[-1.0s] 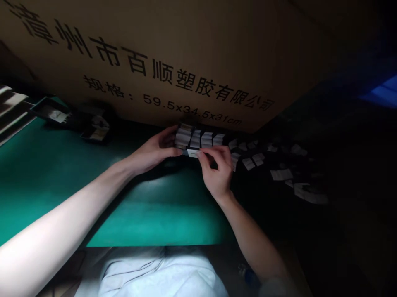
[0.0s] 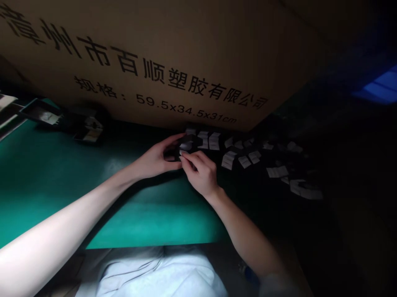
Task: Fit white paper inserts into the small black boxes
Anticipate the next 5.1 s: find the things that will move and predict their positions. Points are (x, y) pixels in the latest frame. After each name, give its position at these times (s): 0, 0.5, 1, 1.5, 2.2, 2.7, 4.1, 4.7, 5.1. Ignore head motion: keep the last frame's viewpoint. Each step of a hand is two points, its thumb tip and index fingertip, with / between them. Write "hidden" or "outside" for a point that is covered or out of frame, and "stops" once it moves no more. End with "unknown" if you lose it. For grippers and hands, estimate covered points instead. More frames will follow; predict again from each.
flat white paper insert: (184, 153) (182, 153) (181, 153) (183, 156) (182, 156) (183, 156) (181, 153) (182, 144) hidden
folded white paper insert: (268, 146) (268, 146) (268, 146) hidden hidden (277, 139) (201, 146) (211, 141) (196, 144)
left hand: (187, 164)/(187, 135) (187, 160)/(184, 131) (186, 163)/(185, 135) (187, 163)/(185, 135) (186, 163)/(185, 135) (186, 163)/(184, 135) (186, 159)/(185, 133) (182, 150)/(181, 129) (186, 157)/(183, 132)
right hand: (185, 158)/(177, 157) (187, 158)/(181, 157) (179, 162)/(175, 161) (252, 138)/(247, 136) (261, 146)/(263, 142) (269, 138)/(272, 138) (207, 144)/(208, 135) (210, 148)/(217, 132) (197, 150)/(201, 143)

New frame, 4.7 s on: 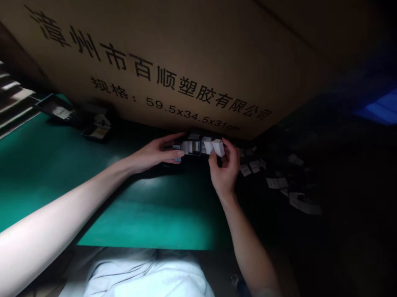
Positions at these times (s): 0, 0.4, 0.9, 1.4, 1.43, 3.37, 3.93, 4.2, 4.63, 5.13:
small black box: (190, 148) (183, 149) (181, 151) (181, 152) (181, 152) (178, 154) (181, 146) (180, 148) stops
folded white paper insert: (215, 147) (199, 148) (196, 147) (192, 147) (192, 147) (188, 156) (188, 153) (187, 153) (188, 154) (185, 156)
left hand: (185, 153)/(185, 133) (188, 161)/(188, 136) (187, 166)/(186, 140) (187, 167)/(185, 141) (187, 166)/(185, 141) (179, 134)/(177, 155) (189, 157)/(188, 134) (188, 158)/(184, 138) (186, 158)/(184, 139) (181, 161)/(183, 137)
right hand: (213, 153)/(220, 139) (199, 154)/(204, 148) (200, 152)/(199, 149) (196, 152)/(194, 145) (196, 152)/(194, 145) (188, 159)/(185, 152) (186, 156)/(188, 150) (188, 156)/(189, 147) (189, 158)/(189, 151) (189, 159)/(185, 158)

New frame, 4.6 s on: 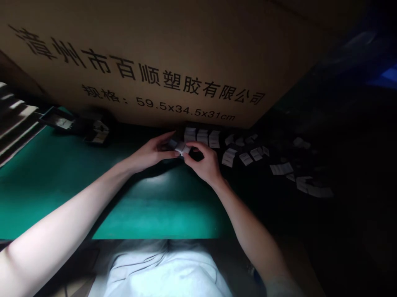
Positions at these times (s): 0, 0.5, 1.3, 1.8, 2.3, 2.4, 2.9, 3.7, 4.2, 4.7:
left hand: (182, 154)/(180, 135) (178, 156)/(178, 134) (178, 152)/(178, 131) (174, 148)/(176, 139) (174, 145)/(179, 137) (174, 145)/(178, 138) (176, 149)/(178, 142) (172, 153)/(177, 138) (172, 156)/(180, 140) (173, 158)/(183, 136)
right hand: (185, 153)/(184, 146) (185, 153)/(181, 153) (182, 155)/(179, 155) (177, 159)/(174, 149) (179, 158)/(182, 140) (178, 159)/(183, 146) (175, 162)/(178, 158) (184, 156)/(176, 154) stops

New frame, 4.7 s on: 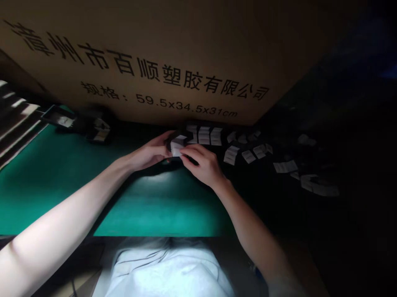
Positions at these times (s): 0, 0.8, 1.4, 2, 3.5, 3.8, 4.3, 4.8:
left hand: (174, 156)/(184, 133) (179, 148)/(183, 128) (178, 146)/(181, 131) (180, 148)/(184, 138) (182, 144)/(185, 143) stops
right hand: (184, 155)/(176, 154) (184, 155)/(176, 153) (182, 155)/(175, 153) (179, 144)/(177, 159) (183, 145)/(183, 150) stops

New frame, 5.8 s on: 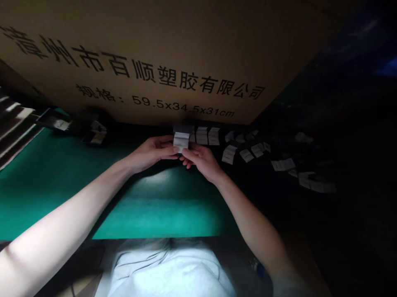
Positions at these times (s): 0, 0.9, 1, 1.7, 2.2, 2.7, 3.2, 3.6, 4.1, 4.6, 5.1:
small black box: (182, 140) (177, 144) (178, 146) (180, 148) (180, 147) (177, 149) (176, 150) (176, 149) (179, 147) (179, 146) (181, 142)
folded white paper insert: (181, 143) (180, 150) (180, 151) (181, 154) (180, 152) (176, 155) (175, 154) (177, 154) (179, 151) (179, 151) (180, 147)
right hand: (180, 149)/(179, 150) (182, 145)/(181, 147) (182, 146)/(182, 145) (184, 147)/(182, 148) (183, 146)/(181, 145) (178, 154)/(178, 147) (175, 155)/(178, 153) (180, 150)/(179, 147) (182, 146)/(183, 146) (182, 145)/(184, 145) (182, 148)/(183, 141)

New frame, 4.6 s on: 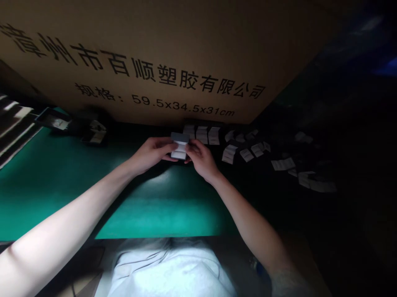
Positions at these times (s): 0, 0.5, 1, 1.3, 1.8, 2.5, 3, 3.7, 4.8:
small black box: (179, 145) (181, 142) (181, 143) (181, 143) (183, 142) (187, 145) (187, 148) (183, 145) (183, 143)
left hand: (180, 145)/(182, 145) (182, 143)/(182, 140) (179, 145)/(183, 142) (180, 147)/(182, 140) (182, 147)/(182, 139) (184, 150)/(185, 143) (185, 149)/(186, 145) (179, 145)/(178, 140) (179, 144)/(179, 137)
right hand: (182, 145)/(183, 144) (182, 148)/(183, 141) (185, 147)/(182, 142) (185, 148)/(181, 142) (185, 146)/(183, 140) (179, 150)/(184, 144) stops

